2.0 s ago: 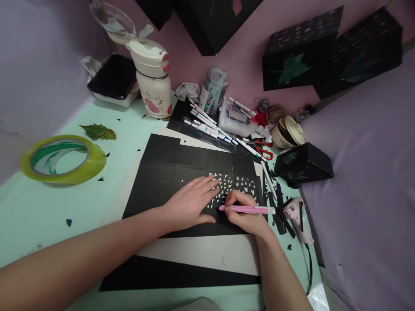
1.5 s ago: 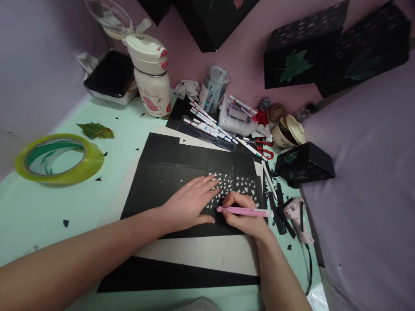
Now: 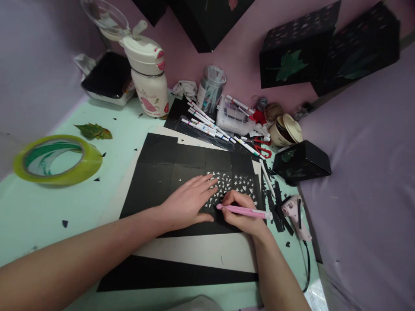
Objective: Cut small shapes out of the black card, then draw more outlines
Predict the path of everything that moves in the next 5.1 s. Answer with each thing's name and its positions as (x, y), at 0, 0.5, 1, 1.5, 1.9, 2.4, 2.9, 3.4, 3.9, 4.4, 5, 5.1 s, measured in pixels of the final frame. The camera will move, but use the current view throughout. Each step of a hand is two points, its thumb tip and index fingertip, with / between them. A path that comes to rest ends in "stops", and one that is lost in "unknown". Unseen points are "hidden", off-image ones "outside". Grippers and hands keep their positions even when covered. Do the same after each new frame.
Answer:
pink pen-style craft knife: (244, 211) (248, 208) (251, 204) (250, 204) (255, 202) (258, 213) (246, 220) (244, 226) (242, 226) (236, 231) (237, 234) (238, 234)
left hand: (215, 221)/(218, 190) (213, 215)/(216, 197) (215, 204)/(215, 205) (215, 194)/(214, 196) (222, 211)/(216, 217) (214, 212)/(217, 198) stops
right hand: (222, 209)/(228, 212) (227, 207)/(231, 209) (229, 202)/(234, 204) (230, 202)/(235, 205) (236, 199)/(241, 202) (236, 204)/(240, 212) (229, 205)/(229, 207) (227, 208)/(225, 213) (227, 210)/(224, 213) (223, 213)/(220, 212) (224, 214)/(222, 219) (224, 215)/(222, 219)

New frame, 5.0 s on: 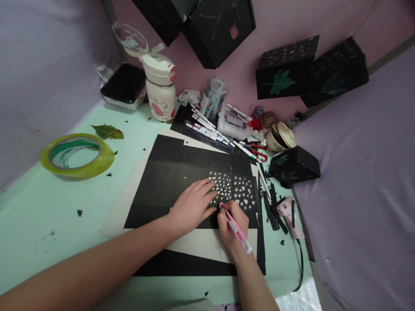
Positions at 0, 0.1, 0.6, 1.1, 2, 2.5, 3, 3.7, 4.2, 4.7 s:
pink pen-style craft knife: (235, 227) (236, 228) (229, 233) (227, 230) (229, 231) (247, 220) (243, 217) (242, 220) (242, 221) (240, 227)
right hand: (223, 210)/(222, 214) (223, 210)/(222, 214) (221, 211)/(220, 219) (220, 209)/(218, 216) (221, 209)/(220, 218) (229, 206)/(228, 208) (226, 207)/(226, 208) (225, 209)/(223, 209) (225, 209)/(223, 210) (224, 210)/(224, 214)

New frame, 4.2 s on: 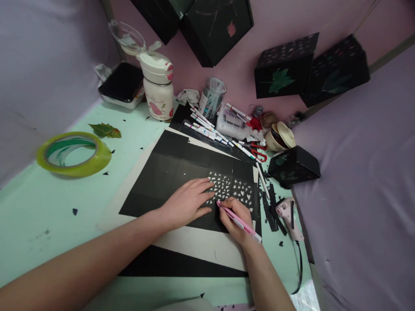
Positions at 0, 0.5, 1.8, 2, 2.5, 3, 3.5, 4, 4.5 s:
pink pen-style craft knife: (239, 221) (237, 228) (238, 227) (237, 226) (241, 225) (247, 216) (242, 213) stops

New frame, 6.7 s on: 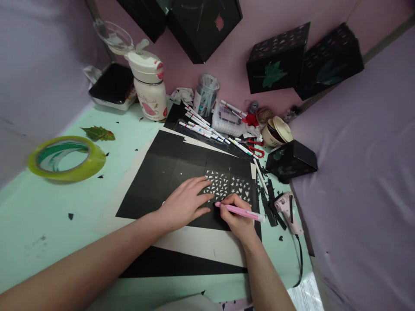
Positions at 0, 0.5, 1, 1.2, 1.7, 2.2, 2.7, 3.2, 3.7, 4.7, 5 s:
pink pen-style craft knife: (240, 211) (238, 213) (246, 207) (247, 205) (245, 204) (254, 201) (256, 201) (255, 201) (248, 209) (241, 214) (240, 213)
left hand: (209, 209)/(214, 198) (208, 209)/(210, 205) (208, 208)/(215, 198) (210, 206)/(213, 200) (216, 197)/(216, 199) (214, 196)/(221, 185) (221, 249)/(227, 226) (212, 223)/(216, 207) stops
right hand: (221, 205)/(223, 210) (219, 207)/(221, 211) (228, 200)/(229, 205) (230, 197)/(231, 204) (230, 199)/(232, 204) (237, 194)/(239, 201) (239, 193)/(240, 199) (239, 194)/(239, 200) (229, 203)/(233, 208) (223, 204)/(227, 210) (223, 204)/(225, 210)

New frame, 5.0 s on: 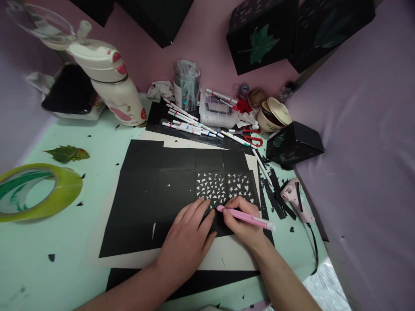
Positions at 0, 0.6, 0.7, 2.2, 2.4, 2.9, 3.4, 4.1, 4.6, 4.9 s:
pink pen-style craft knife: (246, 217) (246, 217) (247, 216) (247, 215) (248, 215) (246, 214) (248, 214) (250, 214) (245, 224) (245, 225)

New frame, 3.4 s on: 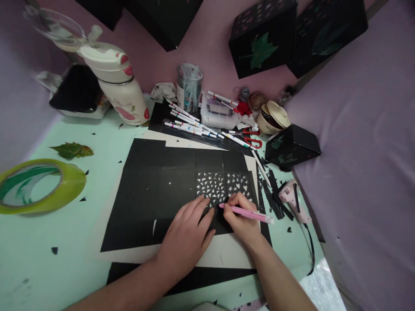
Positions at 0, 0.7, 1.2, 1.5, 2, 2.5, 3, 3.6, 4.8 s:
pink pen-style craft knife: (246, 213) (248, 212) (243, 222) (243, 223) (242, 224) (234, 236) (236, 237) (235, 237) (243, 228)
right hand: (224, 204)/(232, 213) (226, 206)/(226, 207) (224, 207)/(224, 215) (222, 208)/(223, 215) (222, 208)/(222, 215) (218, 212)/(215, 216) (220, 214)/(217, 220) (219, 213)/(216, 218) (224, 208)/(222, 212)

